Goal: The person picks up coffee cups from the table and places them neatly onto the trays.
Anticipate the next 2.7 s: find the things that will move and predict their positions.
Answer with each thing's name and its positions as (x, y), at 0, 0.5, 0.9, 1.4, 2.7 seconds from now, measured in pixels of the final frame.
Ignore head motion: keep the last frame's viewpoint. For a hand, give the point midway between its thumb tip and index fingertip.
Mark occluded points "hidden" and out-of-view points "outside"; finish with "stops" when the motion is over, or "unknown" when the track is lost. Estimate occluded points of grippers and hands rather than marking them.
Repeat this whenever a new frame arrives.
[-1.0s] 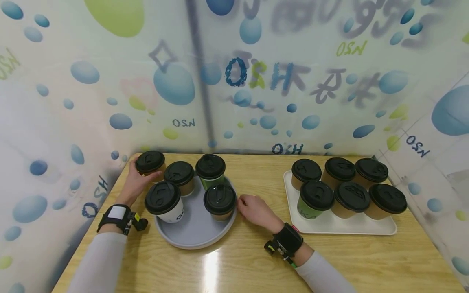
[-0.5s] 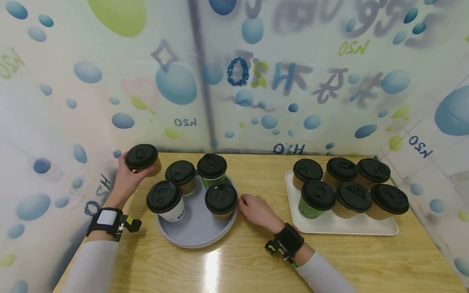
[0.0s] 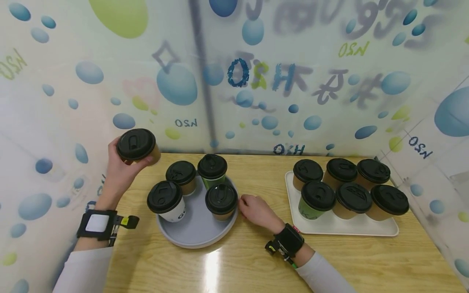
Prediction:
brown paper coffee cup with black lid: (139, 148) (141, 152) (153, 165) (170, 194) (192, 224)
left hand: (134, 146) (137, 150) (148, 163) (163, 192) (187, 219)

